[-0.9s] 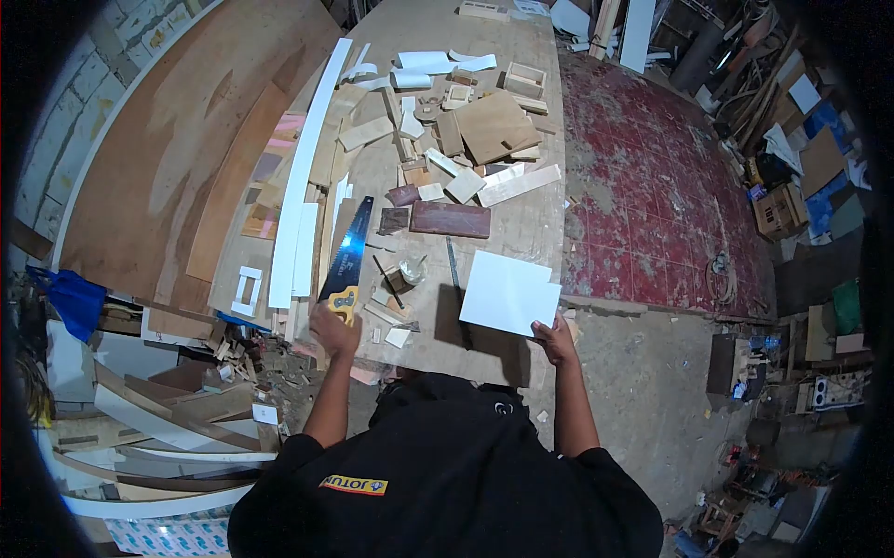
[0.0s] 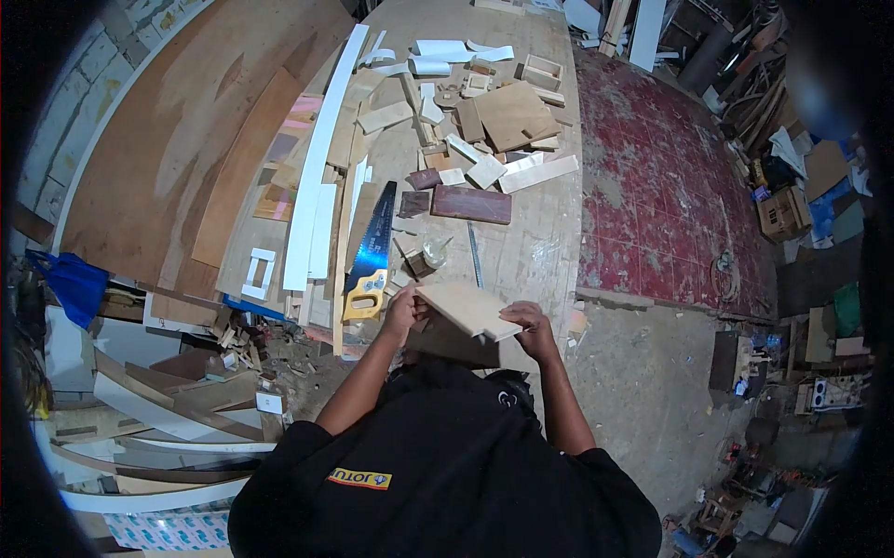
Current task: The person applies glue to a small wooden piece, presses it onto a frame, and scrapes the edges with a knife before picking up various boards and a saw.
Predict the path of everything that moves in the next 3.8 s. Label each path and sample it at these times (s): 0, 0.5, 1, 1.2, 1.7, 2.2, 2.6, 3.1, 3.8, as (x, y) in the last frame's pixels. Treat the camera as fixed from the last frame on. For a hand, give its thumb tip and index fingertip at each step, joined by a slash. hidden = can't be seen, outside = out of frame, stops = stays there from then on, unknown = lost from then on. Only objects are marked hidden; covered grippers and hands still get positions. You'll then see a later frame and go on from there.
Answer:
square notched plywood board with one white face: (468, 308) (471, 302) (484, 302) (482, 301) (509, 292) (604, 291) (588, 296) (539, 289) (515, 300)
left hand: (415, 288)/(423, 284) (430, 300)/(426, 285) (447, 303)/(445, 286) (452, 304)/(451, 293) (480, 308)/(476, 294) (468, 309)/(472, 299) (461, 309)/(463, 302) (463, 308)/(462, 294) (437, 305)/(435, 292)
right hand: (511, 328)/(505, 317) (515, 325)/(511, 305) (538, 325)/(530, 301) (539, 331)/(533, 299) (537, 315)/(541, 312) (612, 316)/(616, 305) (597, 311)/(601, 300) (576, 299)/(576, 292) (552, 308)/(551, 302)

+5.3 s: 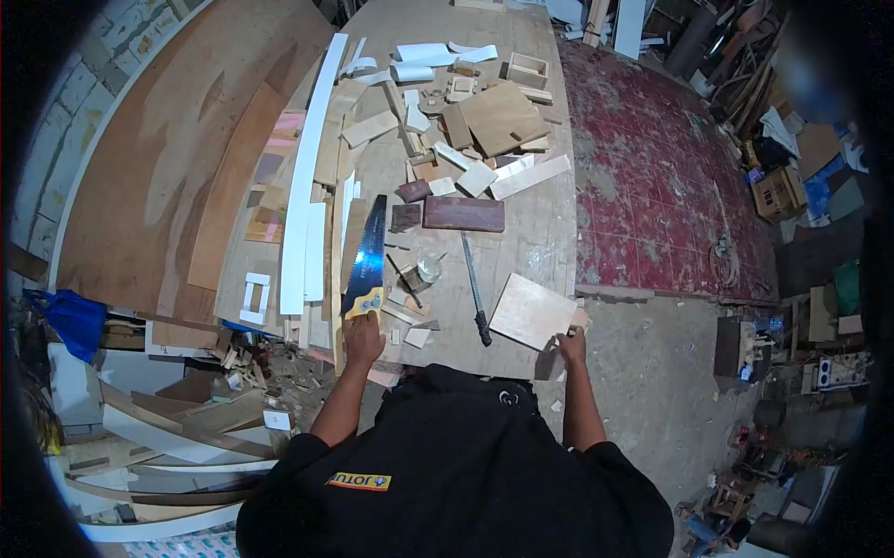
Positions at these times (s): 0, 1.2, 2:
hand saw with yellow handle: (367, 265) (421, 215) (581, 303)
left hand: (383, 335)/(372, 318) (436, 319)/(433, 312) (531, 370)/(540, 339)
right hand: (557, 332)/(566, 325) (455, 328)/(452, 300) (554, 345)/(557, 331)

